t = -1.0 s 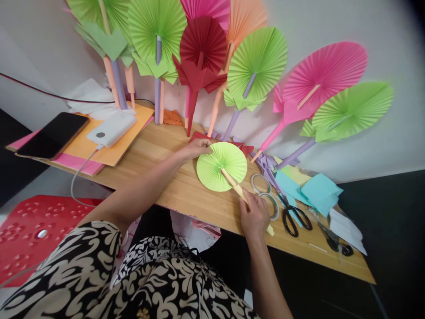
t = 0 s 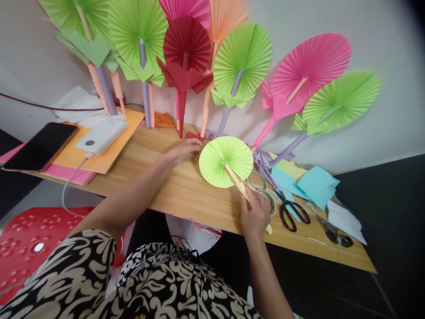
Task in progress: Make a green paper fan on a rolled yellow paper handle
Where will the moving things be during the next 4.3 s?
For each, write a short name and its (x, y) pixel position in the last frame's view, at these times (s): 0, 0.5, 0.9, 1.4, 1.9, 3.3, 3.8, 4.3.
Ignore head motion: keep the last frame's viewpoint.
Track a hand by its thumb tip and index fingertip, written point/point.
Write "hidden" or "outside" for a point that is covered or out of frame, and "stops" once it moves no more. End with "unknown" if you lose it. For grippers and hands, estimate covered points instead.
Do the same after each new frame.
green paper fan with yellow handle: (227, 166) (248, 153) (228, 172) (222, 175) (222, 174) (220, 176) (222, 177) (219, 183)
left hand: (204, 150)/(202, 148) (203, 142)/(199, 143) (211, 143)/(212, 149) (213, 156)/(208, 156) (209, 153)/(206, 154) (213, 154)/(209, 155) (212, 159)/(209, 160) (212, 166)/(207, 170)
right hand: (245, 195)/(245, 186) (256, 192)/(252, 182) (240, 203)/(234, 197) (232, 209)/(231, 200) (232, 208)/(230, 198) (233, 209)/(230, 199) (247, 202)/(243, 191) (221, 173)/(218, 173)

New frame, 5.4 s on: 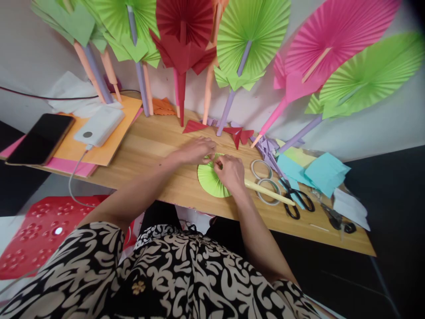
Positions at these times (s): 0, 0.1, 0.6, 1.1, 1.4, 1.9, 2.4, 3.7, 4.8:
left hand: (209, 158)/(210, 160) (205, 156)/(206, 158) (211, 157)/(210, 159) (213, 159)/(211, 161) (215, 159)/(210, 161) (213, 160)/(210, 161) (204, 151)/(203, 153) (217, 163)/(213, 163) (206, 154)/(206, 156)
right hand: (217, 163)/(216, 166) (217, 164)/(215, 167) (222, 163)/(219, 166) (223, 163)/(219, 166) (219, 165)/(216, 168) (217, 165)/(216, 168) (218, 167)/(216, 169) (219, 166)/(217, 168) (248, 169)/(244, 165)

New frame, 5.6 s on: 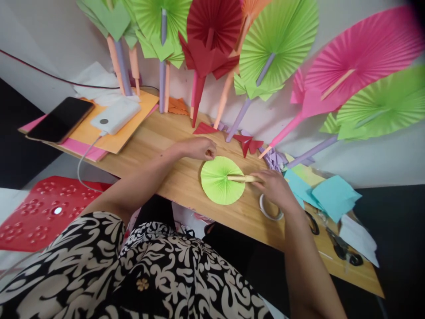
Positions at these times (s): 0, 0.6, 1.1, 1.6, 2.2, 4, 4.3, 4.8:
right hand: (254, 180)/(249, 177) (247, 180)/(246, 177) (244, 179)/(245, 178) (244, 178)/(245, 179) (236, 177)/(233, 176) (239, 176)/(242, 181) stops

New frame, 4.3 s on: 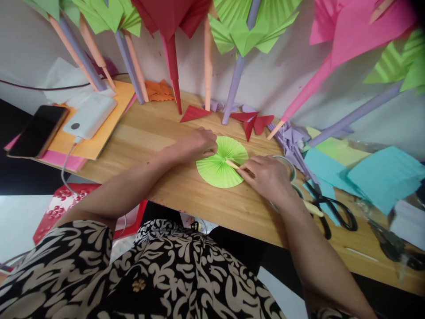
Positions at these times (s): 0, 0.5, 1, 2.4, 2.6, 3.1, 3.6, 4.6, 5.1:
green paper fan with yellow handle: (225, 162) (225, 163) (226, 162) (236, 153) (235, 153) (234, 153) (233, 153) (229, 156) (225, 157)
left hand: (215, 150)/(210, 154) (204, 146)/(204, 151) (207, 144)/(202, 149) (215, 124)/(213, 134) (220, 136)/(214, 140) (220, 136)/(217, 141) (220, 141)/(221, 144) stops
right hand: (238, 167)/(244, 172) (239, 167)/(244, 172) (241, 166)/(244, 173) (254, 162)/(255, 170) (252, 162)/(252, 170) (250, 163)/(252, 170) (249, 162)/(250, 169) (232, 146)/(230, 149) (228, 145)/(227, 149)

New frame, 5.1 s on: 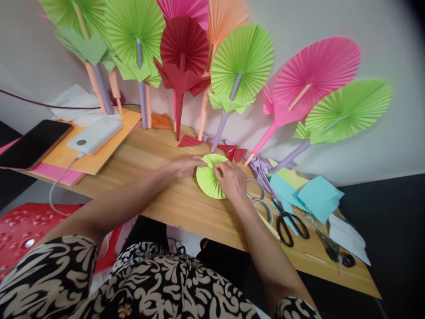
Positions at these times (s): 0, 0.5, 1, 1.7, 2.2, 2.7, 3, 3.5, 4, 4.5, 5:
green paper fan with yellow handle: (214, 178) (211, 184) stops
left hand: (212, 166)/(212, 166) (209, 168)/(210, 171) (204, 171)/(204, 173) (206, 170)/(203, 172) (206, 170)/(203, 172) (207, 170)/(203, 171) (208, 170)/(204, 171) (208, 171)/(205, 172) (207, 169)/(206, 171) (201, 163)/(199, 165) (206, 169)/(203, 171)

